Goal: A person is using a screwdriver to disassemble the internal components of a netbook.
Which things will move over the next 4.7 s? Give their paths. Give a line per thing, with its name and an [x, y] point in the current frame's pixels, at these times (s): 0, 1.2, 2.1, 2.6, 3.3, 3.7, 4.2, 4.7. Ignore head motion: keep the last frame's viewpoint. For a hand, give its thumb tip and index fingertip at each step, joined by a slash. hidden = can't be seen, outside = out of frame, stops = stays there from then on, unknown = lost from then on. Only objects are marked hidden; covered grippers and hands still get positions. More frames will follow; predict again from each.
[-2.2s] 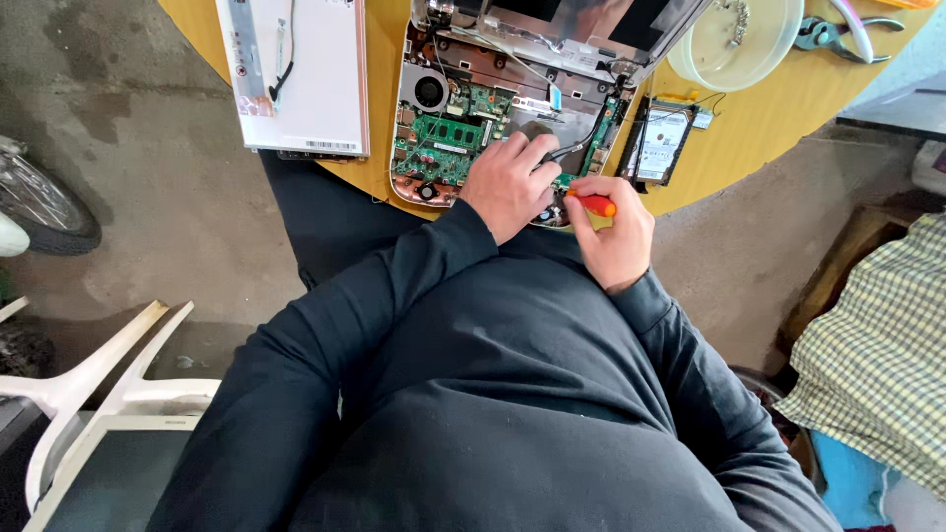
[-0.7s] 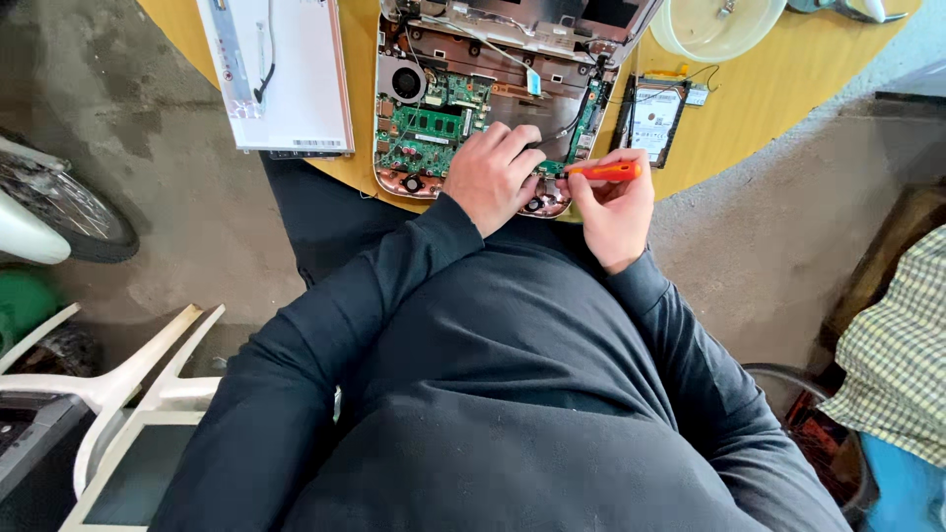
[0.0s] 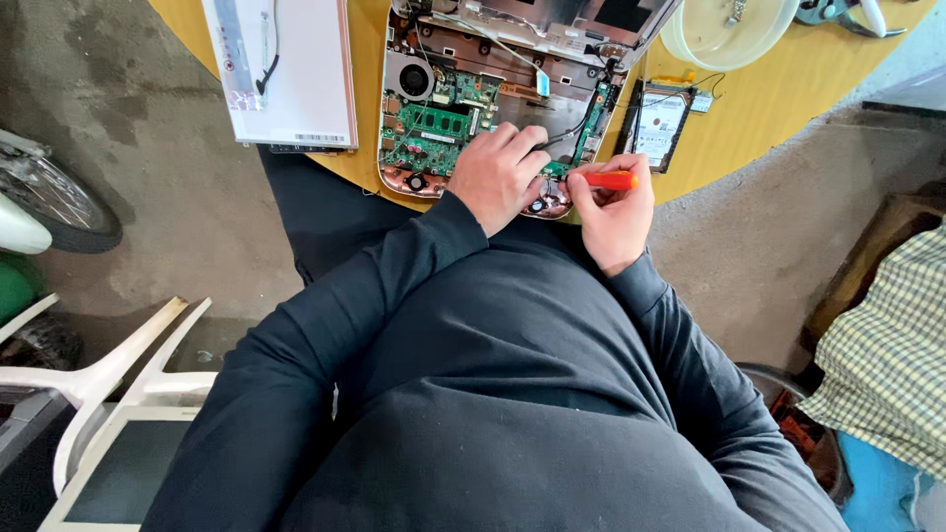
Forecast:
orange-handled screwdriver: [602, 180] [596, 182] [615, 177] [596, 184] [579, 198] [567, 200] [564, 185] [560, 185]
right hand: [576, 173]/[605, 169] [571, 172]/[600, 173] [594, 168]/[616, 166] [572, 177]/[598, 171] [554, 188]/[573, 188] [551, 194]/[565, 188] [564, 190]/[570, 183] [565, 188]/[574, 177]

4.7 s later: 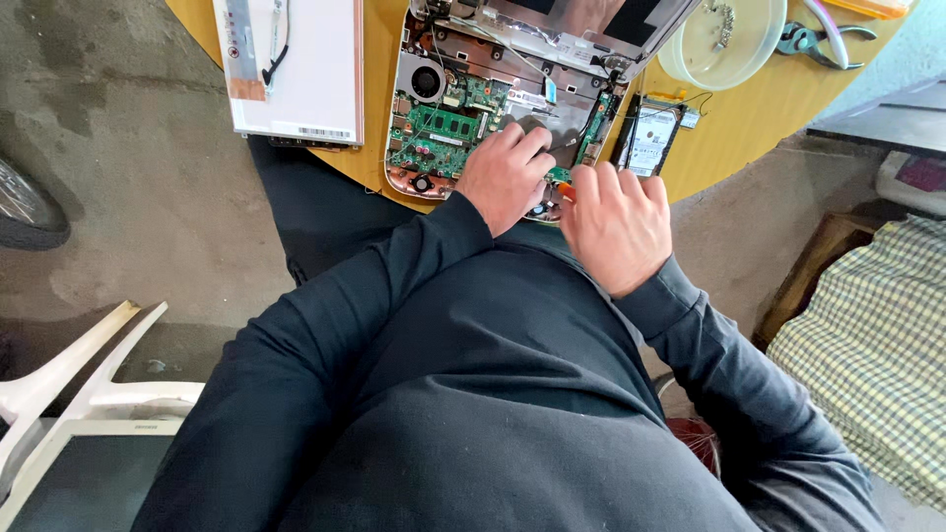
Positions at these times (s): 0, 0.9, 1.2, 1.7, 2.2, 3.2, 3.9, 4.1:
orange-handled screwdriver: [568, 192] [560, 193] [559, 192] hidden hidden [612, 216] [607, 234] [612, 232]
left hand: [541, 178]/[539, 167] [542, 178]/[540, 168] [543, 179]/[538, 168] [541, 178]/[541, 167] [538, 180]/[540, 168] [546, 175]/[544, 181] [586, 179]/[573, 185] [585, 182]/[573, 189]
right hand: [571, 195]/[583, 185] [566, 193]/[581, 205] [572, 195]/[579, 198] [572, 187]/[587, 197] [561, 199]/[570, 190] [601, 214]/[602, 215] [593, 228]/[602, 225] [598, 224]/[606, 220]

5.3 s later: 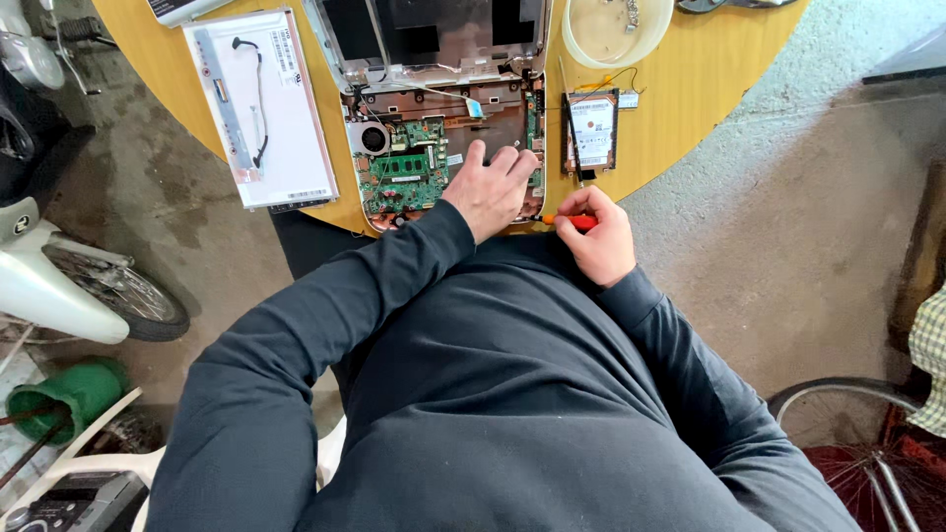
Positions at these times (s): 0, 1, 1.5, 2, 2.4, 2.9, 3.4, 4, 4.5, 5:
orange-handled screwdriver: [571, 222] [543, 173] [528, 174] [623, 54] [687, 45] [723, 19] [696, 5] [696, 4] [672, 18] [655, 23]
left hand: [519, 177]/[515, 175] [504, 166]/[511, 177] [505, 163]/[512, 173] [516, 173]/[521, 162] [504, 175]/[506, 164] [505, 177]/[502, 152] [506, 188]/[502, 152] stops
right hand: [559, 221]/[562, 210] [502, 190]/[513, 177] [522, 176]/[515, 162] [604, 51]/[617, 36] [676, 45]/[690, 30] [707, 16]/[775, 2] [691, 7]/outside [688, 5]/outside [663, 19]/outside [645, 25]/outside

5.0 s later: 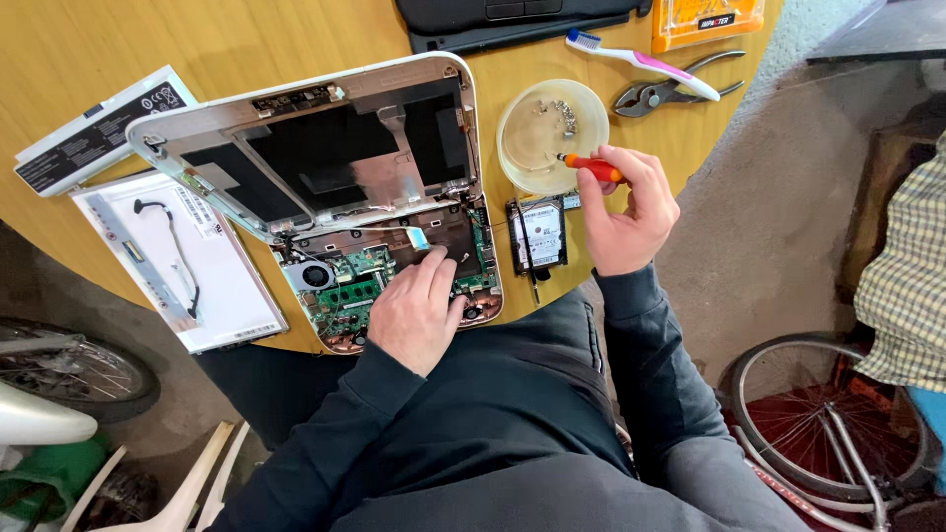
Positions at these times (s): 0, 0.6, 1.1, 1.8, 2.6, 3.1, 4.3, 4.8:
orange-handled screwdriver: [591, 166] [588, 168] [617, 161] [620, 178] [553, 248] stops
left hand: [462, 296]/[451, 264] [463, 297]/[452, 263] [464, 297]/[453, 263] [461, 288]/[452, 262] [474, 286]/[462, 282] [471, 281]/[460, 282] [463, 282]/[462, 272] [462, 283]/[459, 274]
right hand: [581, 164]/[605, 146] [580, 164]/[601, 145] [628, 156]/[648, 142] [647, 176]/[649, 159] [572, 248]/[579, 234] stops

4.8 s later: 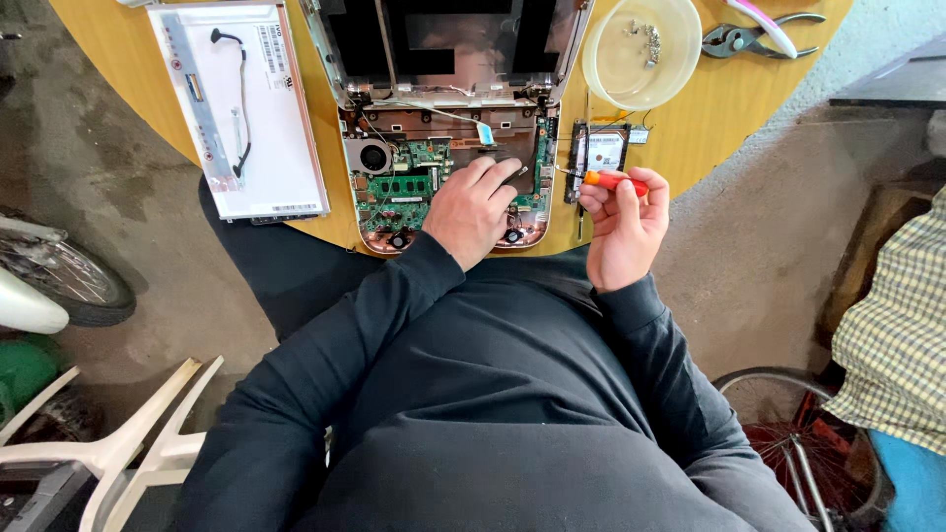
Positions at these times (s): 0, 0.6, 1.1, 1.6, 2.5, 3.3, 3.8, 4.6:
orange-handled screwdriver: [608, 180] [620, 162] [605, 139] [610, 171] [616, 196] [609, 194] [625, 162] [593, 125]
left hand: [507, 203]/[506, 194] [503, 215]/[517, 180] [538, 188]/[538, 163] [549, 164]/[538, 140] [545, 178]/[545, 181] [551, 184]/[550, 186] [544, 180]/[538, 158] [549, 196]/[540, 148]
right hand: [628, 183]/[635, 171] [634, 165]/[647, 152] [609, 143]/[627, 129] [617, 174]/[641, 160] [610, 190]/[614, 188] [595, 185]/[606, 186] [619, 149]/[623, 149] [576, 120]/[596, 117]

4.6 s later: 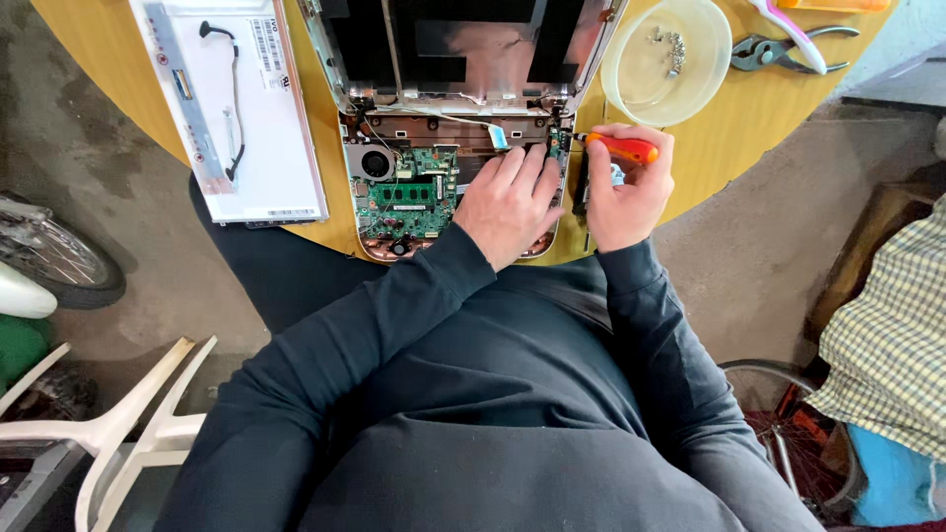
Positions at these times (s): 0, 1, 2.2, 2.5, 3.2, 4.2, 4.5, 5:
orange-handled screwdriver: [615, 145] [606, 148] [600, 147] [593, 139] [568, 144] [581, 138] stops
left hand: [561, 208]/[556, 160] [559, 212]/[551, 158] [561, 211]/[556, 154] [561, 212]/[556, 155] [556, 212]/[556, 153] [556, 212]/[552, 157] [553, 218]/[556, 150] [542, 223]/[547, 145]
right hand: [597, 138]/[619, 137] [586, 136]/[609, 137] [580, 136]/[596, 141] [576, 132]/[593, 135] [579, 133]/[598, 149] [590, 128]/[616, 139] [606, 139]/[614, 142] [581, 137]/[610, 144]

